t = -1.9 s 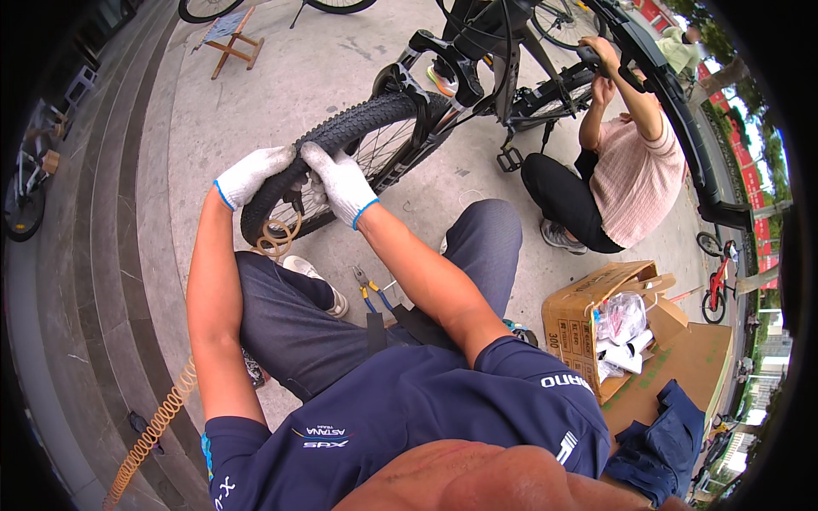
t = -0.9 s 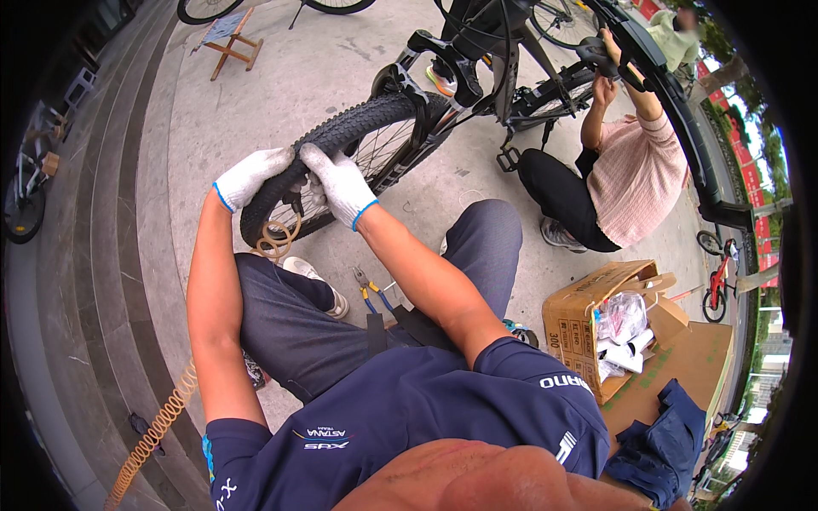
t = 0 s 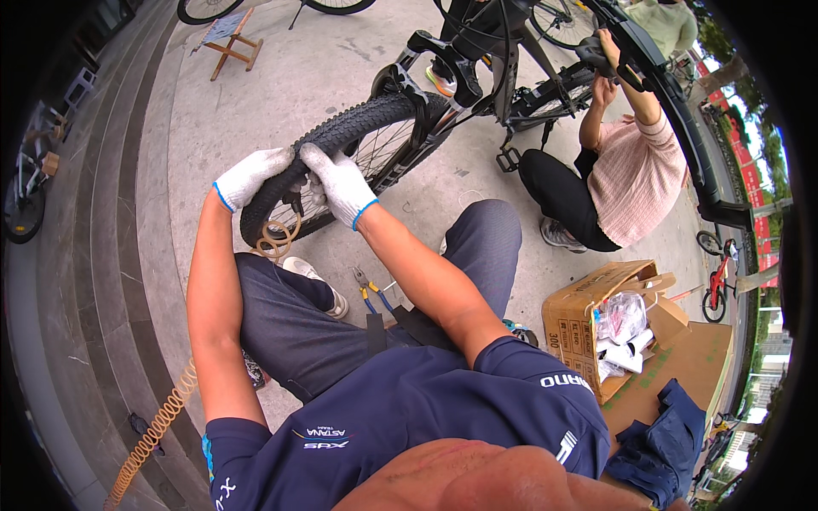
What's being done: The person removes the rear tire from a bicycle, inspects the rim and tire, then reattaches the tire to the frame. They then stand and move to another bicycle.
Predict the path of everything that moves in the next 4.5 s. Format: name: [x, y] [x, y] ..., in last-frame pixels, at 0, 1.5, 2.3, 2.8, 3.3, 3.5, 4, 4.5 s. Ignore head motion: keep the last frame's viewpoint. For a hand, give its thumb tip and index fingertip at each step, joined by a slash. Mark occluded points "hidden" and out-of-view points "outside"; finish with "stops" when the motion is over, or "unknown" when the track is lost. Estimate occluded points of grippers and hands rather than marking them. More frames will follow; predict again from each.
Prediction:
left hand: [289, 155]/[301, 166] [289, 156]/[301, 163] [290, 154]/[303, 165] [293, 154]/[303, 168] [298, 154]/[305, 172] [296, 153]/[304, 165] [297, 168]/[297, 172] [298, 175]/[295, 170]
right hand: [303, 148]/[305, 161] [304, 148]/[305, 161] [304, 149]/[303, 158] [302, 149]/[303, 156] [306, 148]/[306, 156] [334, 153]/[327, 163] [304, 211]/[295, 211] [302, 194]/[288, 206]

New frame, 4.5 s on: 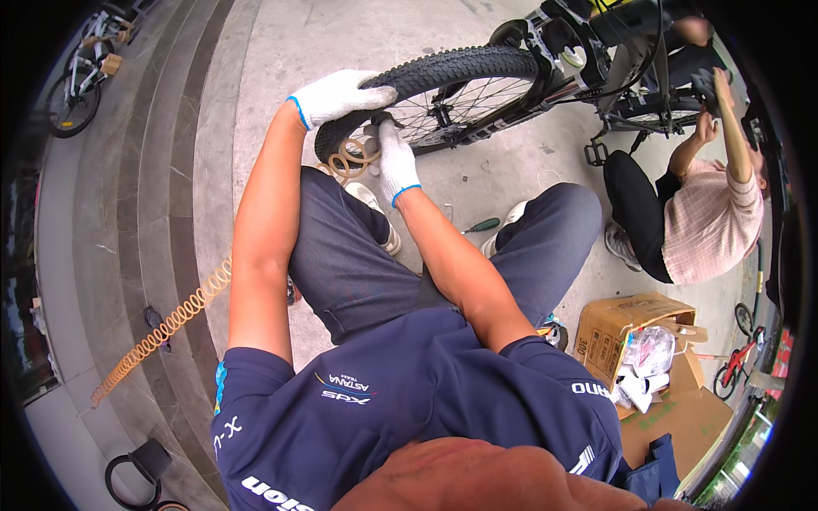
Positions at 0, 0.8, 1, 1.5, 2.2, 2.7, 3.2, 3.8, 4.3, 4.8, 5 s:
left hand: [394, 99]/[389, 95] [356, 130]/[351, 118] [344, 132]/[344, 122] [343, 131]/[344, 121] [344, 131]/[344, 121] [340, 133]/[343, 123] stops
right hand: [389, 121]/[370, 130] [336, 152]/[343, 141] [396, 150]/[394, 143] [396, 118]/[391, 121] [382, 112]/[373, 112] [376, 114]/[368, 120] stops

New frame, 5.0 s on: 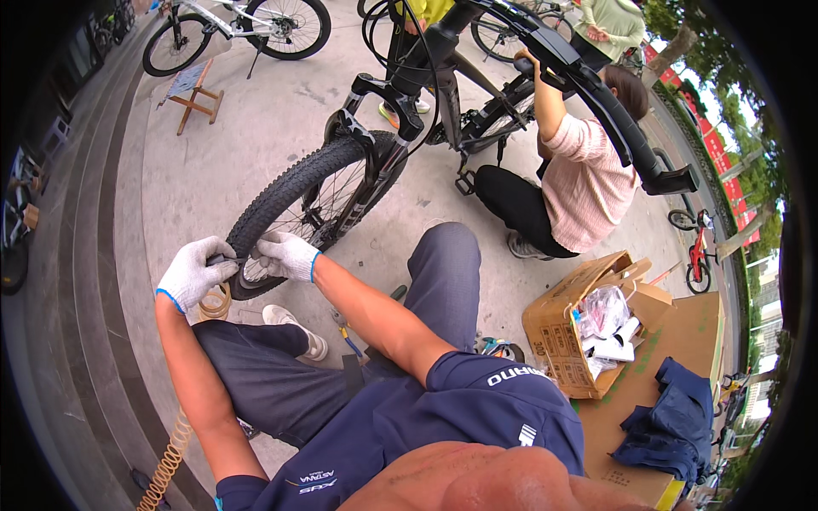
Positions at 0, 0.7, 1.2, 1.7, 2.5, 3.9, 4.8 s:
orange coiled air hose with nozzle: [174, 448] [166, 448] [162, 448] [163, 449] [153, 469] outside outside
black mountain bike: [396, 138] [389, 145] [389, 145] [397, 143] [361, 151] [361, 151] [409, 141]
left hand: [232, 270]/[232, 258] [232, 268]/[233, 258] [234, 268]/[234, 257] [234, 264]/[233, 256] [127, 310]/[124, 305] [229, 425]/[231, 416] [277, 219]/[256, 193]
right hand: [256, 242]/[250, 245] [388, 190]/[385, 149] [380, 171]/[391, 157] [330, 115]/[340, 92] [386, 182]/[381, 171] [444, 182]/[443, 173] [487, 262]/[502, 246]

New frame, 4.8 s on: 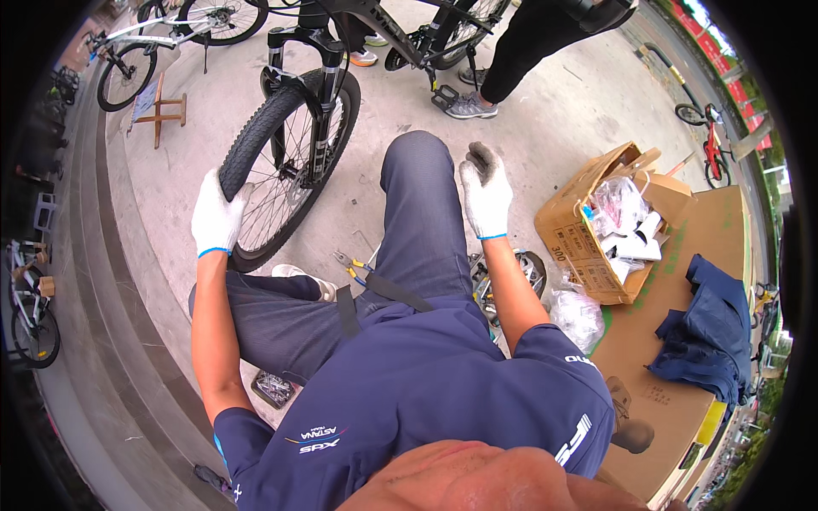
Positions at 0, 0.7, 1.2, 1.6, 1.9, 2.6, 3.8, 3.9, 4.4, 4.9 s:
black mountain bike: [335, 70] [319, 83] [314, 72] [302, 70] [299, 76] [299, 74] [316, 74] stops
left hand: [245, 184]/[220, 169] [240, 163]/[210, 160] [249, 161]/[220, 161] [249, 160]/[224, 156] [249, 159]/[225, 151] [250, 160]/[225, 155] [243, 160]/[220, 154] stops
right hand: [462, 165]/[478, 147] [387, 158]/[397, 128] stops

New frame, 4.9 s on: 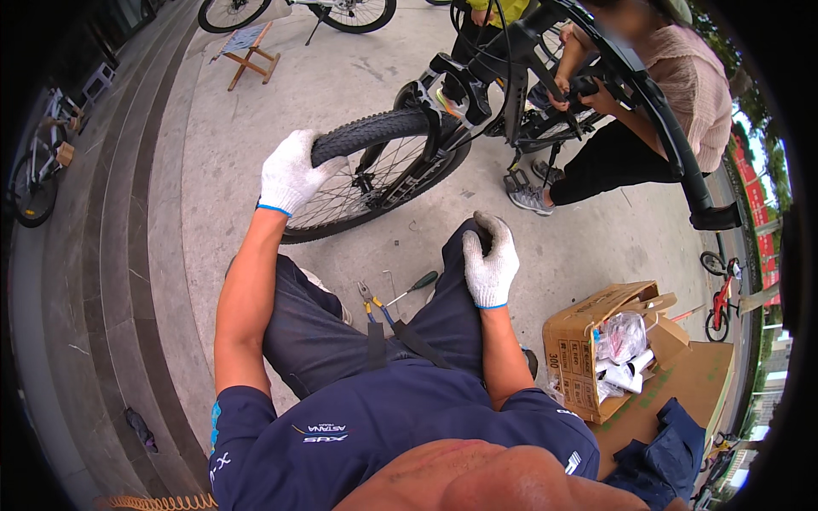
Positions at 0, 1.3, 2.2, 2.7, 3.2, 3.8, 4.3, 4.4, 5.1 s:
black mountain bike: [460, 125] [460, 123] [458, 121] [455, 115] [454, 100] [460, 101] [567, 144] stops
left hand: [342, 160]/[322, 139] [346, 160]/[326, 139] [342, 162]/[324, 141] [333, 157]/[311, 132] [322, 153]/[292, 133] [330, 164]/[309, 150] [330, 169]/[320, 159] [325, 171]/[315, 166] [170, 226]/[173, 246]
right hand: [468, 235]/[481, 218] [468, 235]/[480, 219] [469, 235]/[479, 218] [480, 242]/[490, 226] [492, 237]/[502, 224] [409, 231]/[413, 216] [385, 271]/[387, 266] [379, 268]/[382, 265] [442, 173]/[445, 188]

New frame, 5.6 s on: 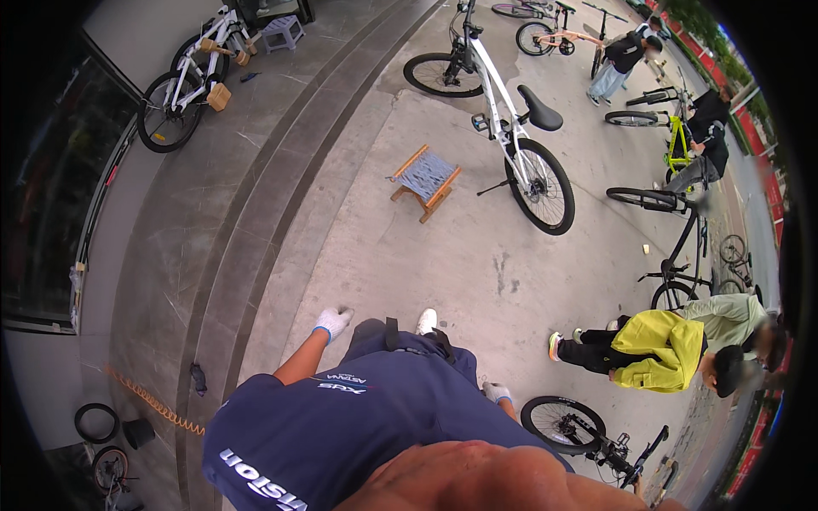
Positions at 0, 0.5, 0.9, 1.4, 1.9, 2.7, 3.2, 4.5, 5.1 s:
white mountain bike with black saddle: [496, 115] [496, 115] [495, 103] [494, 122] [490, 108] [367, 68] [234, 127] [145, 191] [155, 190]
left hand: [350, 312]/[346, 314] [385, 188]/[384, 193] [447, 81]/[444, 84] [473, 73]/[454, 74] [462, 70]/[453, 75] [277, 102]/[272, 112] [180, 162]/[180, 175] [98, 199]/[98, 215] [147, 197]/[154, 206]
right hand: [484, 381]/[482, 384] [522, 245]/[520, 250] [553, 177]/[551, 183] [497, 108]/[502, 112] [483, 106]/[490, 112] [360, 66]/[369, 65] [217, 103]/[226, 100] [148, 109]/[141, 106] [155, 104]/[148, 101]

